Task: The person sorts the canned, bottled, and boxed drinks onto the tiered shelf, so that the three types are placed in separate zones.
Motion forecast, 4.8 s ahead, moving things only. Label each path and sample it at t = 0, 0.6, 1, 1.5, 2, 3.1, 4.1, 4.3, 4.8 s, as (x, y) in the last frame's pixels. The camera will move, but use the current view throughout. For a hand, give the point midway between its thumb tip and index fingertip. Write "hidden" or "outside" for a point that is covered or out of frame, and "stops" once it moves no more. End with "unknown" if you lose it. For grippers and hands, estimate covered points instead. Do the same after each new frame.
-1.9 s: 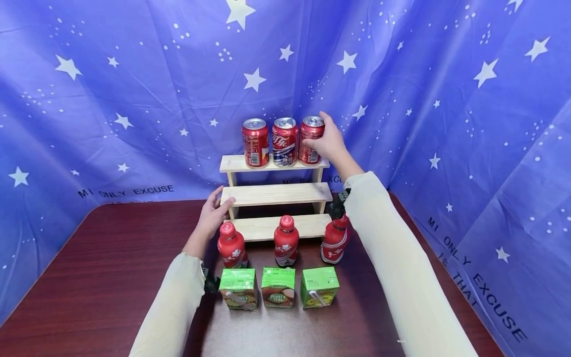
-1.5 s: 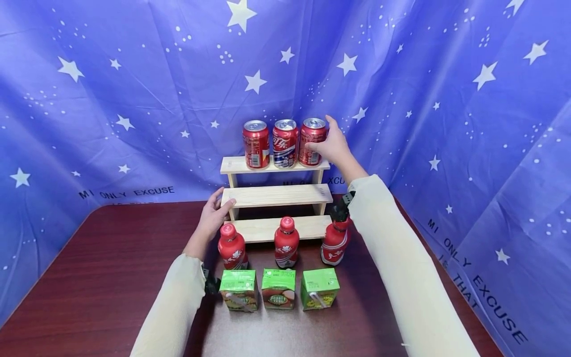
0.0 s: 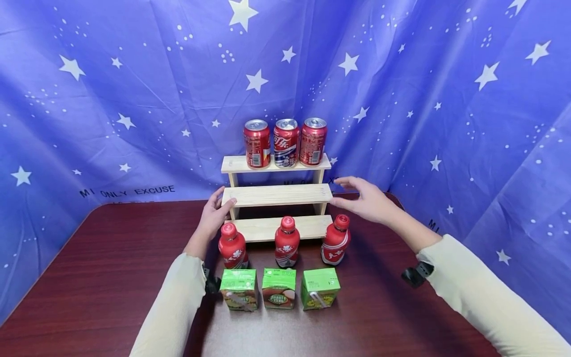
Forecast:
red and white drink bottle: (335, 241) (335, 241) (335, 241) (334, 240) (339, 239) (342, 207) (313, 185) (307, 185) (292, 180)
right hand: (338, 190) (347, 231) (343, 240) (341, 236) (344, 234) (348, 201) (316, 178) (309, 175) (294, 170)

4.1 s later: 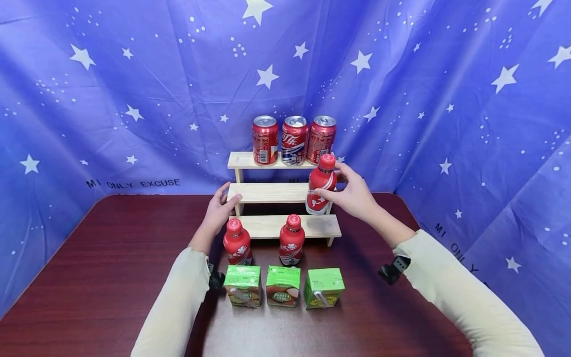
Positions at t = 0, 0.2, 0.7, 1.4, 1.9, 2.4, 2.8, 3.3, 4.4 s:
red and white drink bottle: (321, 184) (315, 184) (300, 178) (279, 172) (272, 172) (266, 171) stops
right hand: (324, 177) (318, 174) (302, 169) (281, 163) (274, 162) (267, 160) (265, 158) (266, 158) (289, 186)

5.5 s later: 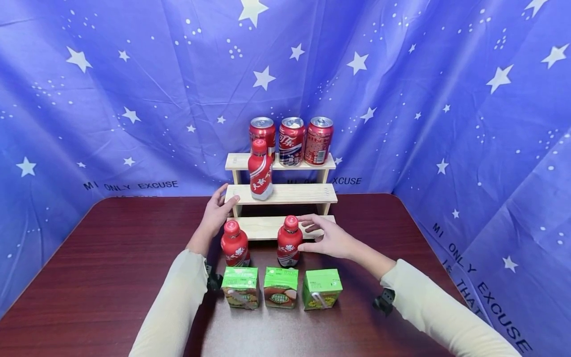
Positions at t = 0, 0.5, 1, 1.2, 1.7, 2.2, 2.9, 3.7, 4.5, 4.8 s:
red and white drink bottle: (289, 242) (289, 242) (289, 241) (289, 241) (292, 239) (298, 231) (304, 204) (300, 178) (292, 173) (292, 172)
right hand: (301, 234) (298, 239) (290, 238) (290, 238) (294, 236) (299, 229) (305, 200) (302, 170) (296, 165) (295, 164)

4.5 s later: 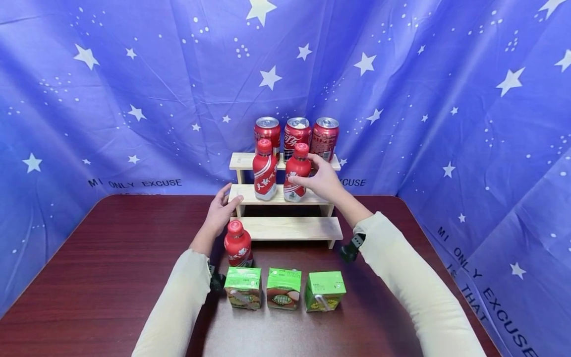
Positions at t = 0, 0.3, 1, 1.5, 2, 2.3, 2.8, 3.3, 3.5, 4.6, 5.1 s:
right hand: (301, 165) (300, 164) (296, 163) (297, 165) (307, 175) (303, 187) (278, 213) (249, 236) (241, 239) (235, 244) (235, 243)

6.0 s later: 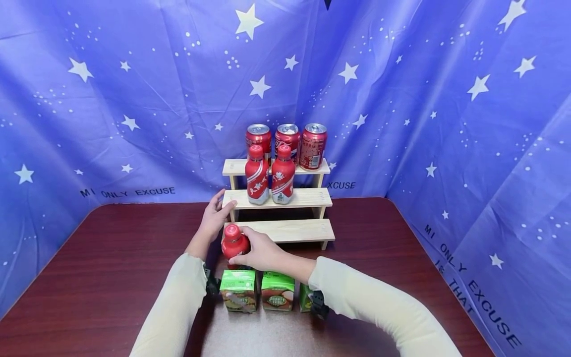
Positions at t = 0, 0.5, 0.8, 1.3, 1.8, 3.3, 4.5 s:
red and white drink bottle: (236, 246) (246, 244) (259, 240) (280, 232) (306, 220) (323, 178) (313, 174)
right hand: (233, 246) (244, 243) (257, 237) (279, 228) (307, 215) (327, 169) (319, 162)

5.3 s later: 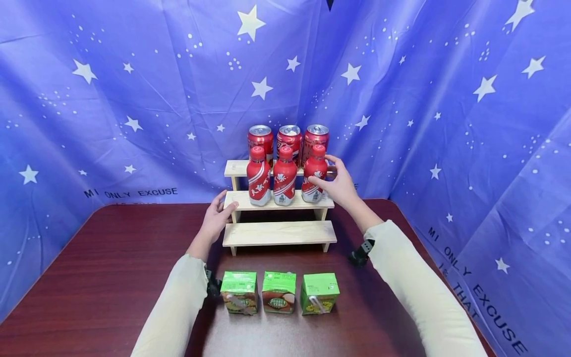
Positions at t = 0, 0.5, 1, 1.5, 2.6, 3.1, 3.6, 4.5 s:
green drink carton with straw: (320, 294) (320, 294) (320, 294) (320, 294) (326, 290) (329, 267) (321, 241) (294, 222)
right hand: (321, 165) (332, 185) (325, 223) (327, 268) (323, 285) (329, 261) (322, 235) (294, 214)

